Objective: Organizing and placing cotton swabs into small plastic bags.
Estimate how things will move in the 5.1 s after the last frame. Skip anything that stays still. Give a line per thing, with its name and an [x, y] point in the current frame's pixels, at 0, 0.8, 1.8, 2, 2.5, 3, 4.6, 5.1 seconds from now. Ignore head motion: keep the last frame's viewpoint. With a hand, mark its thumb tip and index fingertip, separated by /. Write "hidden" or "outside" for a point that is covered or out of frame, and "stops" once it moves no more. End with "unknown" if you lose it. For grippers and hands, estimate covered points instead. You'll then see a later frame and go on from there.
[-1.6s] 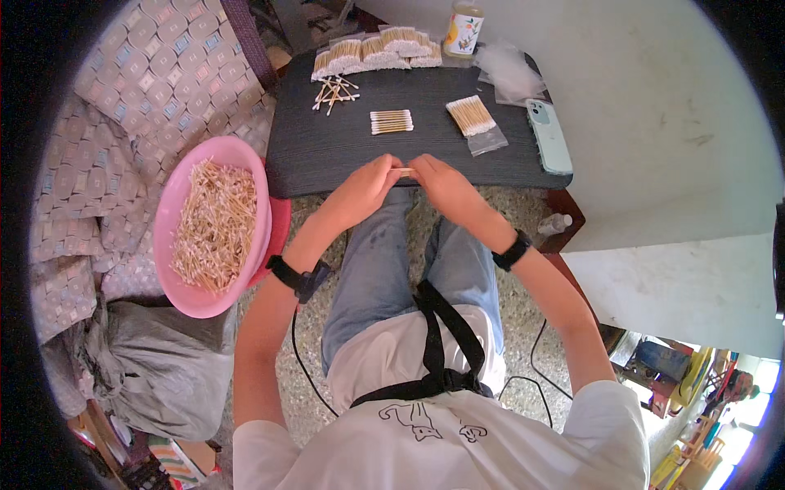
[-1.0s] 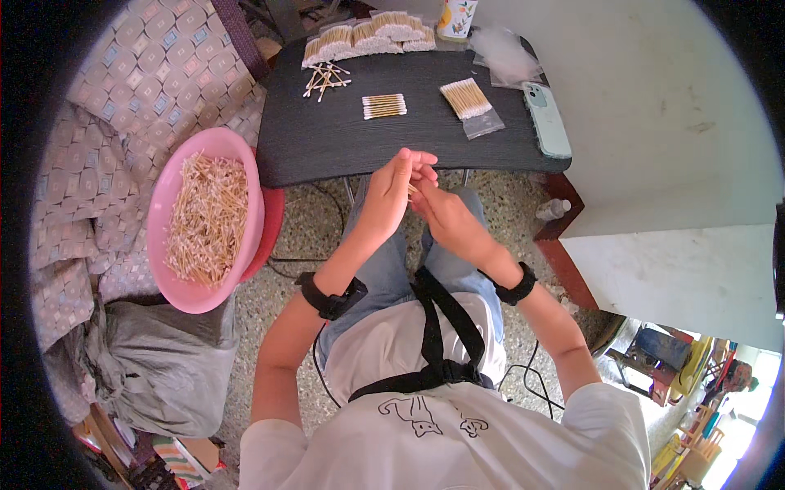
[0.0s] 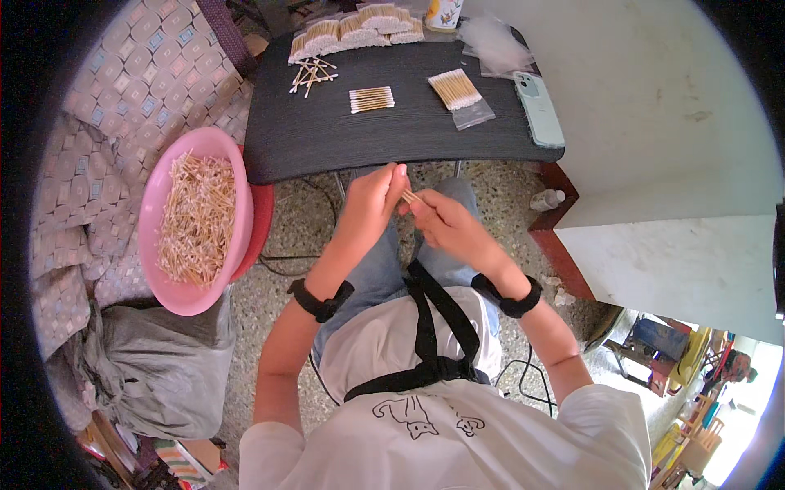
small clear zip bag of cotton swabs: [459, 96] [460, 95] [466, 124] [469, 125] [470, 122] [462, 120] stops
small bunch of cotton swabs: [411, 197] [485, 188] [482, 158] [481, 152] [486, 150] hidden hidden hidden
left hand: [407, 171]/[399, 184] [460, 129]/[455, 126] [470, 152]/[464, 145] [481, 159]/[470, 146] [480, 144]/[481, 130] [477, 147]/[482, 133] [482, 153]/[480, 134] [477, 146]/[477, 132]
right hand: [410, 206]/[410, 215] [491, 200]/[488, 210] [487, 165]/[484, 175] [488, 164]/[484, 174] [488, 164]/[486, 170] [474, 153]/[477, 157] [490, 145]/[494, 139] [492, 155]/[495, 152]

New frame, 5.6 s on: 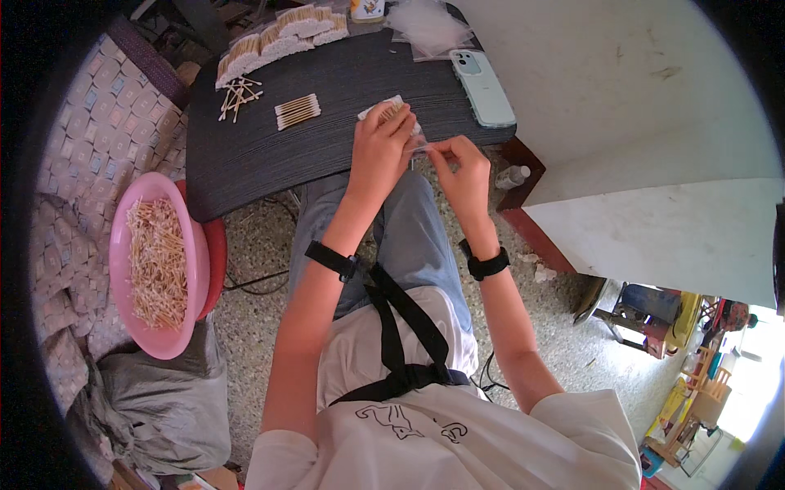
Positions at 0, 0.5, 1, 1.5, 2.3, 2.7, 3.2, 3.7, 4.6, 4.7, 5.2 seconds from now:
small clear zip bag of cotton swabs: [395, 120] [394, 123] [397, 116] [384, 99] stops
small bunch of cotton swabs: [298, 114] [298, 114] [298, 114] [298, 114] [298, 115] [298, 118] [297, 127] [312, 147] [322, 176] [330, 190] [381, 183]
left hand: [413, 137]/[411, 117] [415, 139]/[403, 99] [397, 134]/[413, 107] [305, 137]/[306, 111] [297, 133]/[288, 106] [294, 130]/[288, 109] [295, 130]/[288, 119] [309, 152]/[302, 144] [318, 182]/[314, 170] [331, 197]/[329, 182] [374, 185]/[380, 170]
right hand: [431, 150]/[436, 148] [426, 150]/[432, 149] [419, 142]/[427, 128] [406, 114]/[407, 95] [314, 126]/[312, 99] [315, 128]/[314, 105] [318, 128]/[311, 119] [332, 147]/[329, 144] [347, 175]/[340, 168] [353, 184]/[348, 184] [398, 189]/[394, 183]

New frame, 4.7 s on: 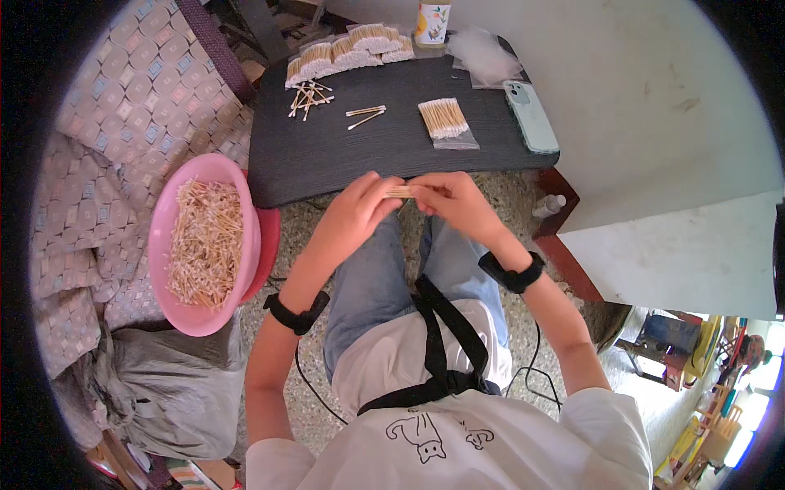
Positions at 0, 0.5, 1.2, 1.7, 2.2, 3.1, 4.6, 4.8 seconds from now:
small bunch of cotton swabs: [400, 192] [445, 192] [469, 155] [471, 150] hidden hidden hidden hidden
left hand: [395, 201]/[396, 186] [435, 195]/[441, 183] [455, 152]/[454, 145] [453, 156]/[452, 137] [454, 161]/[455, 148] [444, 154]/[438, 153] [367, 130]/[367, 114] [363, 135]/[359, 132]
right hand: [416, 192]/[411, 192] [457, 201]/[453, 195] [476, 167]/[467, 172] [476, 155]/[469, 159] [466, 149]/[470, 143] [460, 145]/[460, 133] [479, 181]/[472, 169] [460, 184]/[450, 174]

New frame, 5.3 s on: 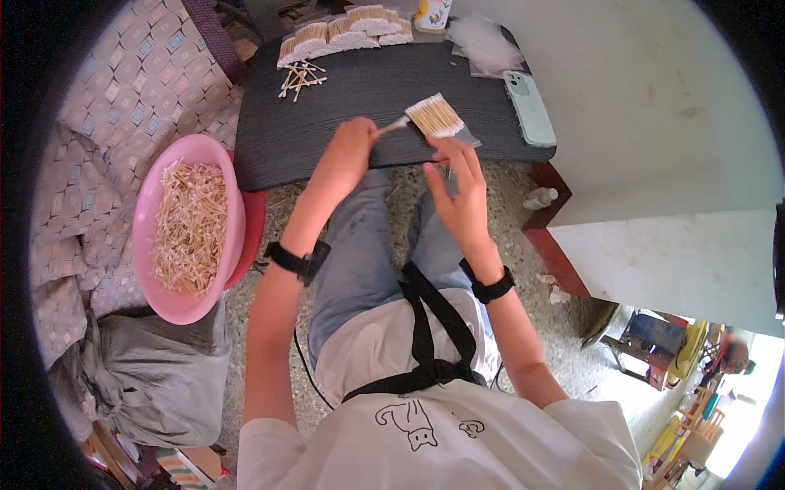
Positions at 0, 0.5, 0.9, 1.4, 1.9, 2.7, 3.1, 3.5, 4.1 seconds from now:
small clear zip bag of cotton swabs: [438, 120] [438, 120] [439, 120] [442, 126] [441, 128] [440, 129] [438, 127] [439, 127] [454, 144]
few cotton swabs: [390, 127] [436, 200] [472, 167] [458, 157] hidden hidden hidden hidden hidden
left hand: [369, 135]/[366, 133] [428, 194]/[428, 187] [446, 156]/[439, 148] [450, 159]/[444, 153] [450, 166]/[445, 159] [444, 165]/[445, 145] [443, 162]/[439, 156] [446, 162]/[438, 159] [435, 154]/[403, 110]
right hand: [430, 165]/[425, 149] [449, 207]/[446, 203] [478, 178]/[466, 188] [463, 162]/[450, 174] [453, 149]/[449, 169] [457, 159]/[454, 167] [454, 152]/[455, 158] [454, 153]/[457, 154] [477, 142]/[479, 125]

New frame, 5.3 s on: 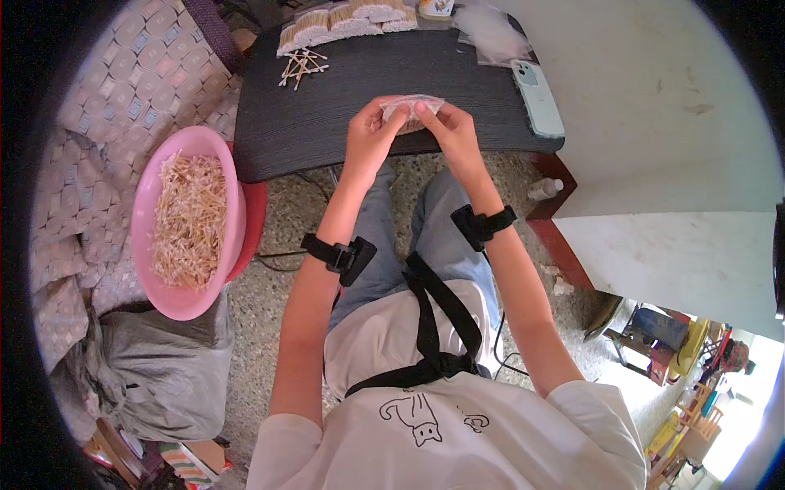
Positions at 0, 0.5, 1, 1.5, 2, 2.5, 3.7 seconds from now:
small clear zip bag of cotton swabs: [411, 115] [409, 114] [411, 114] [410, 120] [402, 137] [398, 195] [396, 196]
left hand: [405, 106]/[406, 100] [398, 97]/[404, 104] [396, 99]/[405, 102] [399, 102]/[418, 103] [392, 126]/[395, 110] [386, 161]/[385, 153] [388, 167]/[387, 159]
right hand: [413, 110]/[409, 105] [420, 98]/[410, 105] [404, 105]/[402, 107] [419, 107]/[409, 106] [421, 120]/[422, 110] [421, 157]/[417, 150] [432, 159]/[430, 152]

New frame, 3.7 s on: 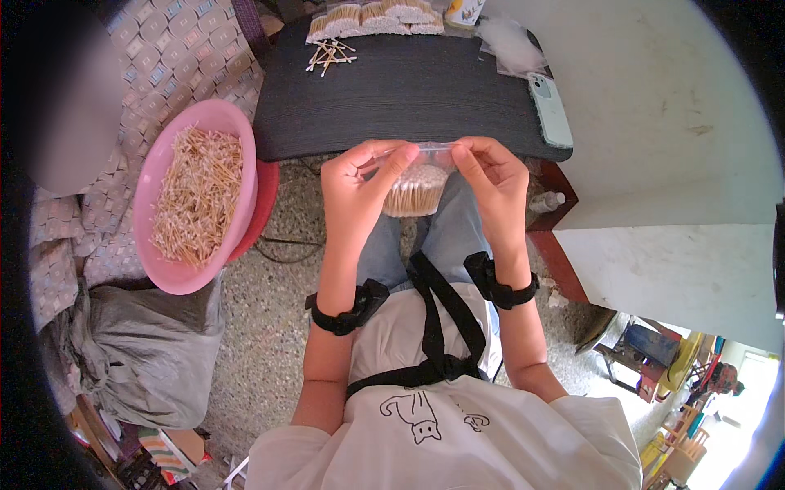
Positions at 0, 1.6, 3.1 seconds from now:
small clear zip bag of cotton swabs: [417, 184] [430, 191] [427, 200]
right hand: [455, 152]/[452, 145] [444, 166]/[444, 156] [439, 172]/[431, 166]

